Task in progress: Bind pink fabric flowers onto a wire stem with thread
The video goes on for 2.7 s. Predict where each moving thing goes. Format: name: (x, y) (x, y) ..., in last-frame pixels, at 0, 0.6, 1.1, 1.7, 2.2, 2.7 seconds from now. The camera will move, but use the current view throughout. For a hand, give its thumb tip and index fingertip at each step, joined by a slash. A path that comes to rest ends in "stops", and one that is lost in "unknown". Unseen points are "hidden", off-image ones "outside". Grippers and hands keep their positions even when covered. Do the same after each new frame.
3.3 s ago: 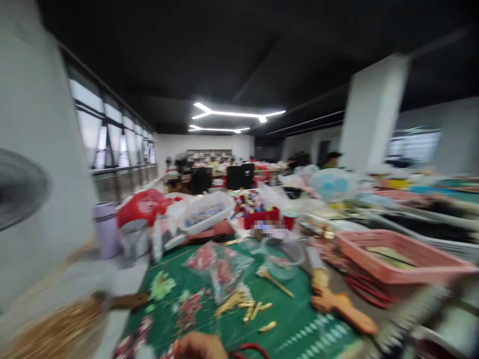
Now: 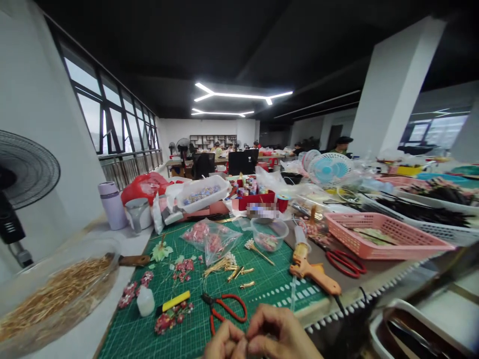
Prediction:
thin wire stem with thread: hidden hidden (226, 261) (214, 253) (238, 280) (240, 292)
right hand: (247, 347)/(248, 341) (239, 260)/(235, 260) (234, 262)/(229, 262) (246, 261)/(248, 266) (242, 278)/(238, 275) (238, 285)/(238, 285)

